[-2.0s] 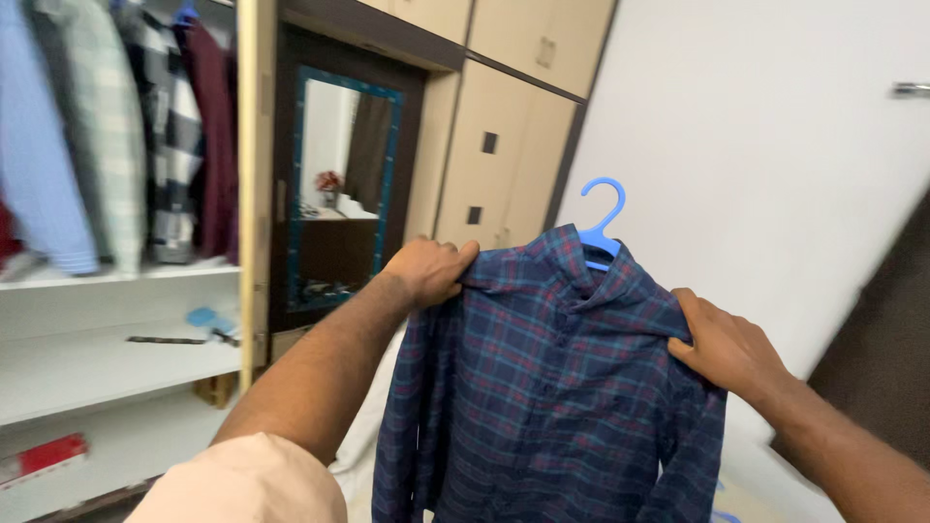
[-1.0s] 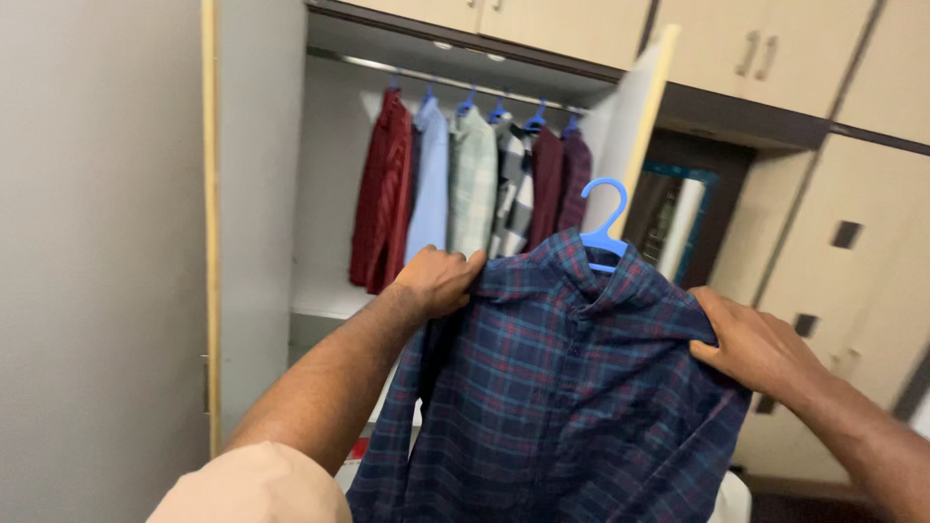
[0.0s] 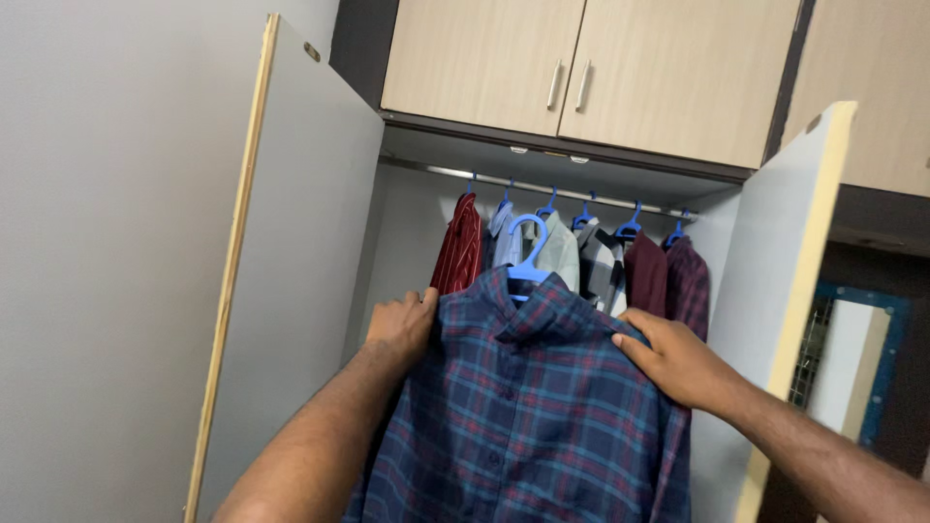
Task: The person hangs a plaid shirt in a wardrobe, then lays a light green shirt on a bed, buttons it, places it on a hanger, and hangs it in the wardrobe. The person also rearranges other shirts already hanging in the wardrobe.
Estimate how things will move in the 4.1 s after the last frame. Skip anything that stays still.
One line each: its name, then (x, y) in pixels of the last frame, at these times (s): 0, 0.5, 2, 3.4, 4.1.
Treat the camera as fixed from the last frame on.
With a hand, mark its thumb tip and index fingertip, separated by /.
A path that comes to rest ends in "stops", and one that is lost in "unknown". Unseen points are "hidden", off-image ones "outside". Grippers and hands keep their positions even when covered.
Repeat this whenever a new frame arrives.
navy plaid shirt on blue hanger: (523, 414) (457, 314) (415, 266) (408, 269) (398, 272)
red striped shirt on blue hanger: (459, 250) (459, 250) hidden hidden (412, 253)
left hand: (422, 325)/(424, 300) (418, 262)/(422, 230) (418, 241)/(416, 219) (412, 233)/(410, 228) (413, 226)/(406, 215)
right hand: (615, 338)/(614, 333) (506, 257)/(516, 254) (438, 223)/(442, 217) (425, 222)/(426, 221) (430, 232)/(434, 223)

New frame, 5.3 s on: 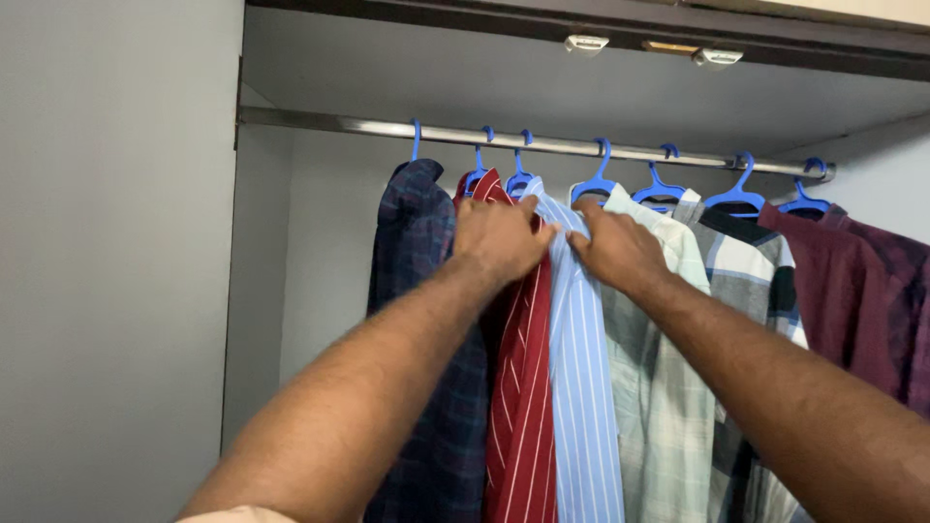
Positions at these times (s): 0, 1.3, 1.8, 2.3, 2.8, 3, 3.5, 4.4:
red striped shirt on blue hanger: (520, 363) (539, 288) (539, 288) (539, 288) (539, 288) (539, 288) (539, 288) (532, 373)
light blue striped shirt on blue hanger: (581, 363) (603, 360) (594, 363) (593, 360) (593, 360) (593, 360) (589, 363) (618, 360)
pale green checked shirt on blue hanger: (661, 378) (666, 364) (676, 363) (695, 351) (685, 348) (690, 352) (686, 355) (714, 396)
black and white checked shirt on blue hanger: (748, 298) (748, 298) (748, 298) (770, 365) (770, 354) (788, 366) stops
left hand: (556, 229)/(530, 201) (630, 229)/(598, 204) (608, 242)/(610, 226) (632, 237)/(609, 210) (626, 239)/(608, 223) (634, 244)/(609, 222) (634, 244)/(607, 221) (582, 235)/(564, 220)
right hand: (572, 237)/(580, 214) (658, 230)/(672, 197) (666, 237)/(655, 218) (733, 234)/(737, 208) (725, 223)/(737, 202) (653, 232)/(659, 208) (671, 236)/(672, 214) (634, 235)/(631, 210)

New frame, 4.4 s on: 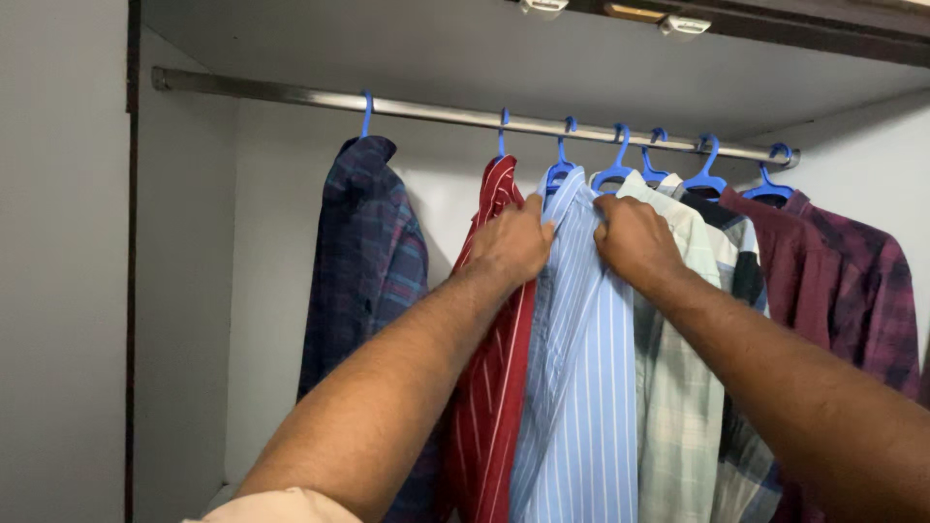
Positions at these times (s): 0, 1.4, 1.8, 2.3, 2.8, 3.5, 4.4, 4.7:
navy plaid shirt on blue hanger: (363, 291) (403, 370) (433, 347) (433, 347) hidden hidden hidden hidden
red striped shirt on blue hanger: (491, 370) (534, 384) (563, 434) (563, 434) (563, 434) hidden hidden hidden
light blue striped shirt on blue hanger: (581, 356) (615, 439) (615, 439) (615, 439) (615, 439) hidden hidden hidden
left hand: (548, 226)/(531, 210) (503, 207)/(475, 182) (631, 226)/(605, 196) (765, 420)/(740, 402) unknown
right hand: (601, 228)/(599, 202) (534, 250)/(547, 202) (632, 301)/(653, 257) (813, 484)/(829, 446) unknown

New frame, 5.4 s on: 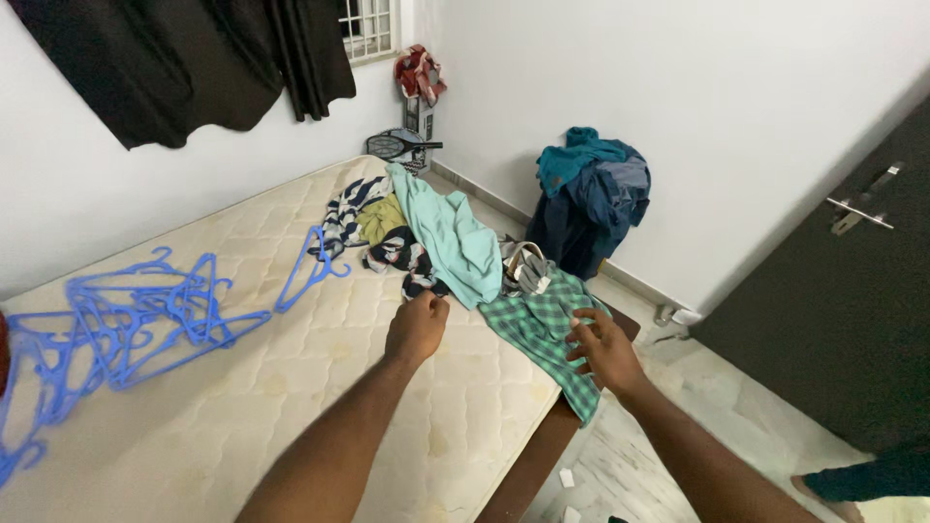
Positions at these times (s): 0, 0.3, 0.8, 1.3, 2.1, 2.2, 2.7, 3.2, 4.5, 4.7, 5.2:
mint green button-up shirt: (450, 241) (450, 241) (450, 241) (443, 243) (541, 290) (549, 306) (577, 294) (513, 328) (444, 397) (428, 429) (412, 427)
left hand: (444, 299)/(438, 306) (458, 276)/(450, 285) (427, 307)/(422, 321) (399, 356)/(393, 367) (522, 361)/(486, 322) (516, 350)/(488, 313) (512, 291)/(507, 292) (549, 292)/(518, 291) (293, 377)/(289, 379) (295, 409)/(286, 410) (372, 390)/(369, 389)
right hand: (573, 321)/(573, 316) (563, 287)/(563, 285) (483, 301)/(476, 292) (482, 278)/(475, 271) (623, 200)/(620, 180) (650, 190)/(647, 173) (747, 154)/(791, 124) (680, 156)/(666, 152) (479, 249)/(476, 241) (434, 310)/(428, 297) (385, 381)/(377, 376)

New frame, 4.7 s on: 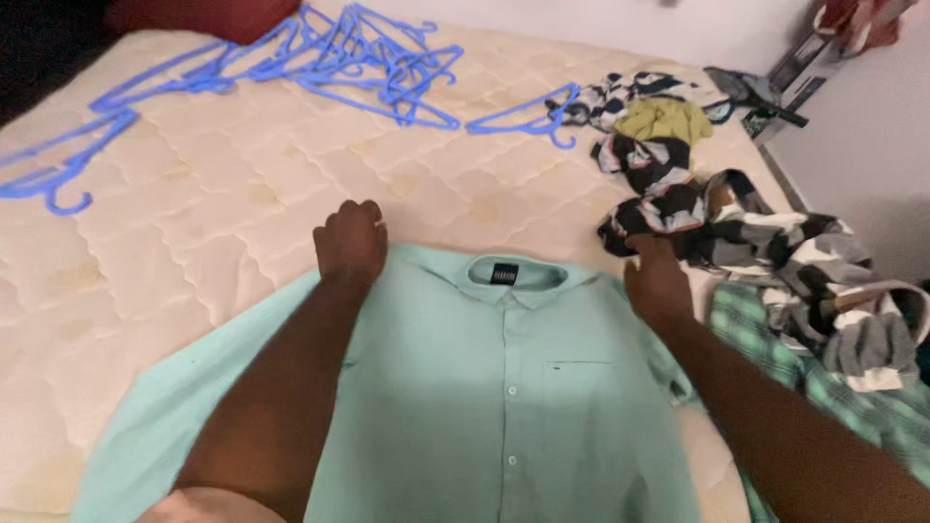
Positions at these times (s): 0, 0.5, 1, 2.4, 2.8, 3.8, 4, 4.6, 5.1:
mint green button-up shirt: (501, 400) (485, 371) (485, 376) (482, 384) (472, 380) (479, 388) (482, 386) (474, 393) (482, 398)
left hand: (380, 227)/(374, 222) (479, 297)/(478, 295) (483, 303)/(483, 300) (477, 314)/(476, 312) (471, 322)/(468, 322) (474, 335)/(476, 336) (478, 335)/(480, 336) (473, 362)/(466, 364) (482, 386)/(478, 388)
right hand: (627, 264)/(633, 240) (500, 302)/(499, 291) (490, 309)/(490, 306) (482, 317)/(489, 317) (503, 308)/(506, 298) (484, 336)/(486, 343) (485, 336)/(486, 343) (504, 342)/(498, 339) (488, 385)/(488, 384)

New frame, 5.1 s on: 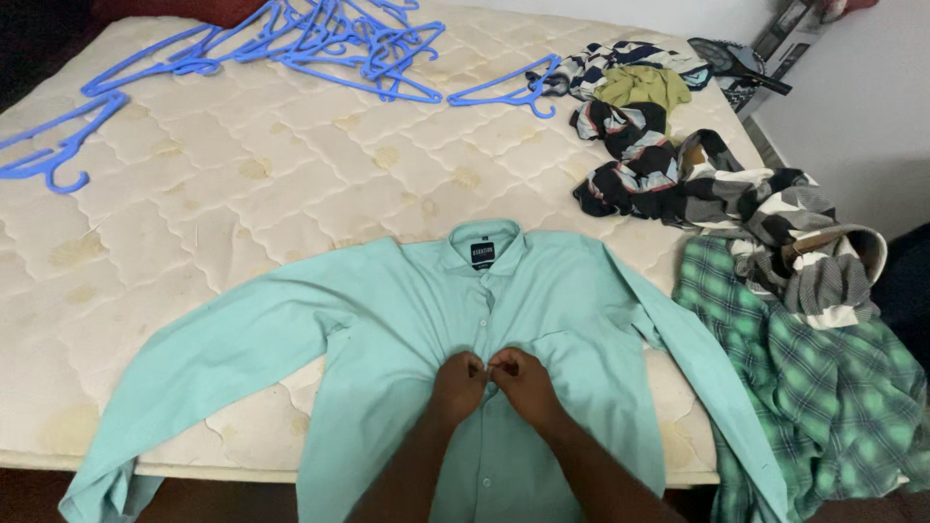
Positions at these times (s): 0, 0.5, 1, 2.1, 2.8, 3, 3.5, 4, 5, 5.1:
mint green button-up shirt: (485, 381) (481, 383) (478, 386) (490, 388) (483, 385) (486, 388) (485, 395) (487, 399) (474, 404) (478, 406)
left hand: (484, 370)/(480, 372) (477, 372)/(477, 373) (476, 375)/(479, 374) (487, 411)/(486, 416) (477, 413)/(477, 413) (484, 414)/(478, 417) (485, 418)/(478, 428) (432, 408)/(431, 375) (404, 402)/(412, 385) (395, 399)/(403, 387)
right hand: (491, 368)/(490, 366) (484, 374)/(491, 375) (488, 371)/(486, 374) (499, 413)/(500, 411) (484, 418)/(493, 423) (484, 416)/(494, 420) (489, 420)/(492, 425) (546, 420)/(548, 389) (537, 405)/(549, 348) (541, 403)/(548, 346)

